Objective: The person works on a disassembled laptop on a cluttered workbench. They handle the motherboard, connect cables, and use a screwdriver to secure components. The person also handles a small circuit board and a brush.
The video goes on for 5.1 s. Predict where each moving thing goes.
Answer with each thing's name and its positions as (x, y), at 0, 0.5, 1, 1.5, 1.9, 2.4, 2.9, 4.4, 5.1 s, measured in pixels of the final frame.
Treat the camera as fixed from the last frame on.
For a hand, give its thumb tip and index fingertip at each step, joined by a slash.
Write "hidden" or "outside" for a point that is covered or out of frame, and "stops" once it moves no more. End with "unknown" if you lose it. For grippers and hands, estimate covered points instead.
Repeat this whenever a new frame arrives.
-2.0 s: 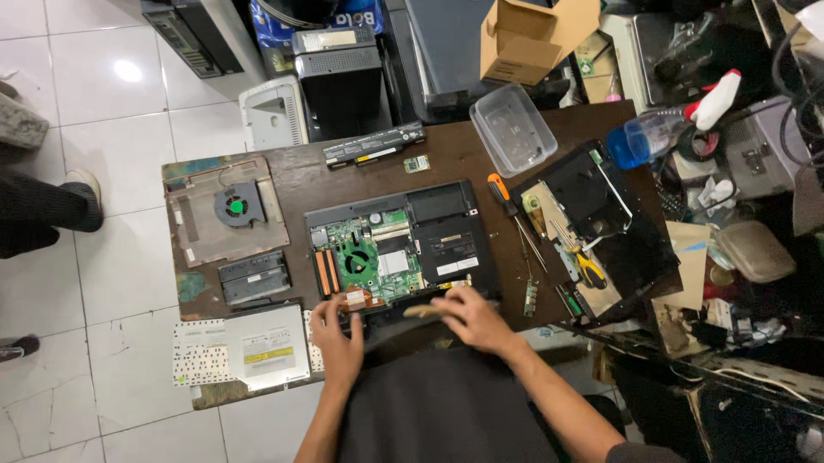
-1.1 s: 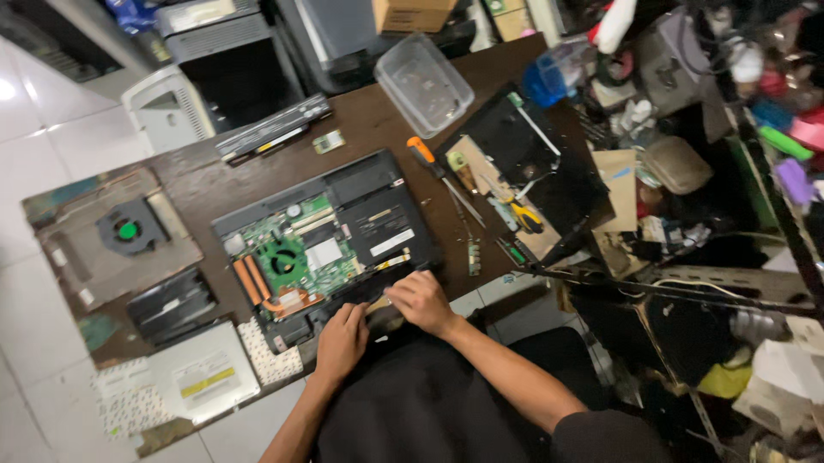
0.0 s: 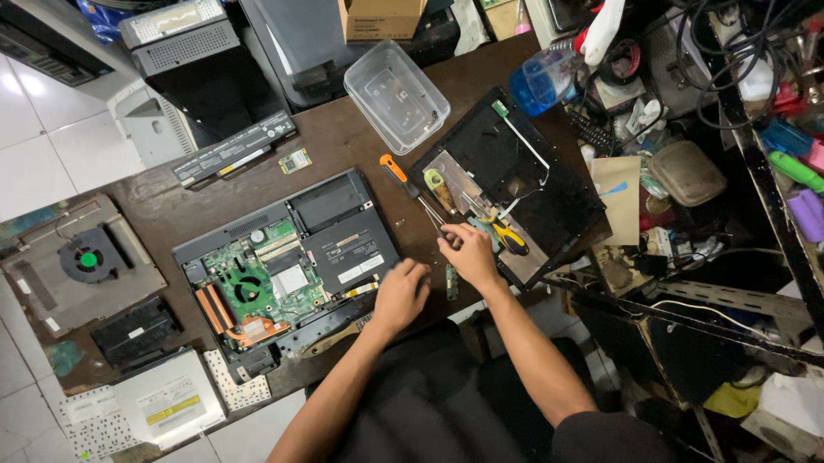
thin metal precision screwdriver: (439, 230) (477, 229) (543, 281) (503, 279) (505, 279) (499, 279) (497, 278) (464, 264) (286, 343)
left hand: (427, 283)/(429, 275) (437, 269)/(435, 262) (475, 312)/(472, 306) (470, 304)/(477, 288) (463, 303)/(472, 285) (464, 317)/(468, 305) (457, 315)/(459, 304) (435, 313)/(435, 308) (298, 337)/(302, 326)
right hand: (439, 240)/(441, 230) (479, 237)/(474, 228) (538, 282)/(537, 272) (498, 286)/(497, 278) (496, 276)/(498, 270) (490, 277)/(490, 269) (492, 279)/(490, 271) (459, 260)/(458, 255) (284, 344)/(281, 340)

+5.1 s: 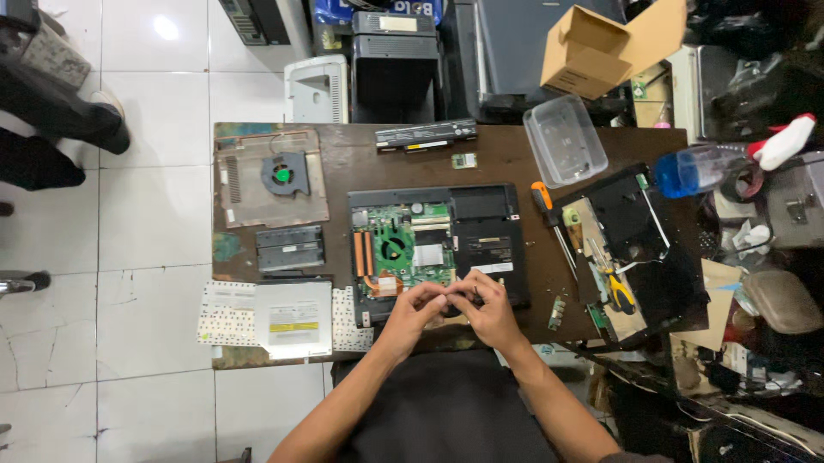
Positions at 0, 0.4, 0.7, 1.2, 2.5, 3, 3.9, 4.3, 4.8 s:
thin metal precision screwdriver: (461, 293) (422, 288) (426, 255) (437, 256) (418, 255) (429, 249) (427, 238) (428, 237) (425, 209)
left hand: (445, 299)/(449, 291) (405, 294)/(407, 289) (391, 277)/(394, 276) (391, 275)/(395, 271) (388, 255)/(389, 253) (392, 259)/(394, 255) (396, 255)/(396, 250) (400, 255)/(397, 248) (374, 247)/(371, 229)
right hand: (446, 296)/(445, 292) (399, 295)/(400, 290) (423, 265)/(416, 237) (422, 256)/(423, 244) (411, 255)/(408, 254) (418, 247)/(412, 251) (421, 238)/(412, 240) (424, 238)/(415, 241) (408, 209)/(407, 207)

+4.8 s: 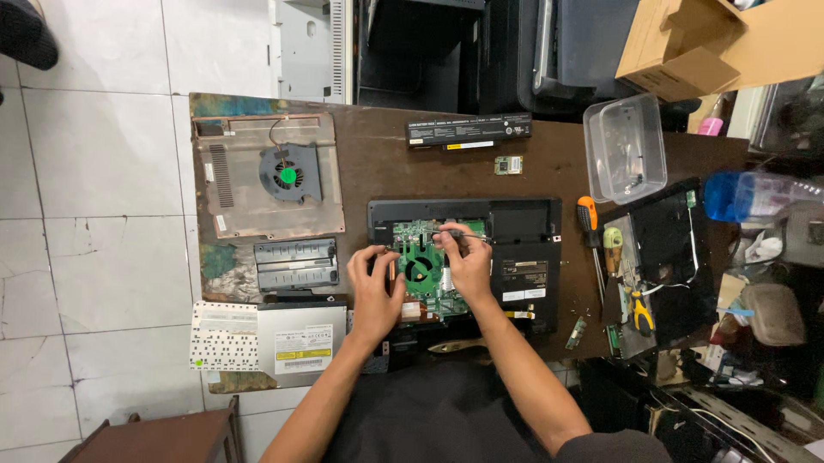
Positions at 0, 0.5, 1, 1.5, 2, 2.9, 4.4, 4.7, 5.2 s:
left hand: (399, 276)/(398, 257) (402, 283)/(405, 262) (402, 283)/(403, 262) (402, 281)/(403, 263) (402, 286)/(399, 270) (399, 284)/(383, 270) (420, 233)/(425, 211) stops
right hand: (442, 234)/(439, 228) (435, 236)/(432, 232) (436, 240)/(432, 234) (438, 242)/(432, 238) (435, 240)/(429, 237) (445, 233)/(449, 231) (458, 227)/(460, 226) stops

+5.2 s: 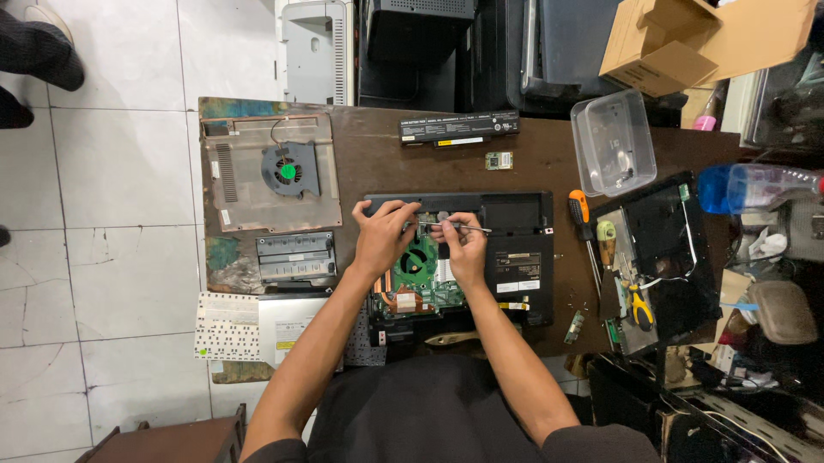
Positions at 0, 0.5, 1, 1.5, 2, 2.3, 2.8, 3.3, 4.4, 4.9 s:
left hand: (412, 227)/(418, 208) (415, 222)/(420, 222) (416, 221)/(417, 222) (414, 225)/(417, 227) (410, 230)/(413, 230) stops

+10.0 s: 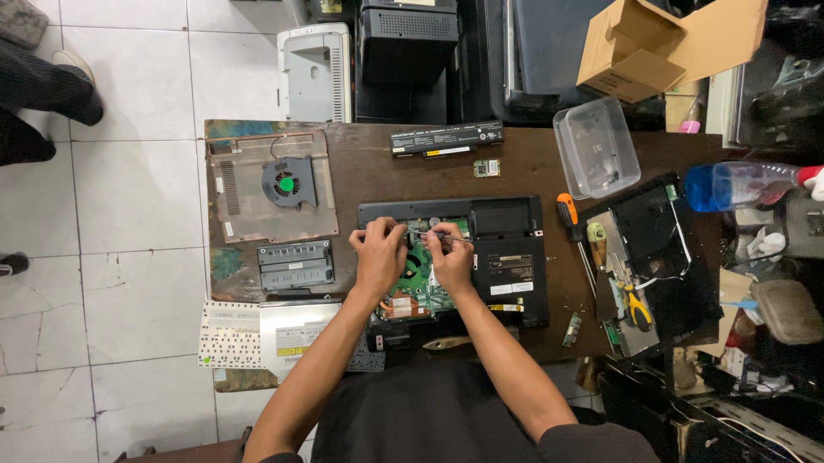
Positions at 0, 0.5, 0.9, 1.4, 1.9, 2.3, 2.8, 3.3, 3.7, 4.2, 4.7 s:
thin metal precision screwdriver: (442, 237) (441, 236) (441, 236) (441, 236) (440, 236) (439, 236) (418, 225) (415, 226) (407, 227) hidden hidden
left hand: (397, 242)/(402, 234) (401, 244)/(405, 236) (402, 239)/(402, 236) (403, 241)/(404, 239) (403, 240)/(402, 239) (405, 242)/(404, 238) (408, 244)/(405, 220) (408, 231)/(406, 199) stops
right hand: (429, 231)/(432, 232) (431, 232)/(433, 232) (430, 232)/(432, 232) (430, 232)/(432, 232) (429, 232)/(432, 232) (425, 234)/(428, 234) (404, 226)/(426, 227) (418, 232)/(398, 208) (417, 233)/(418, 235) (421, 226)/(425, 226) (422, 229)/(422, 228)

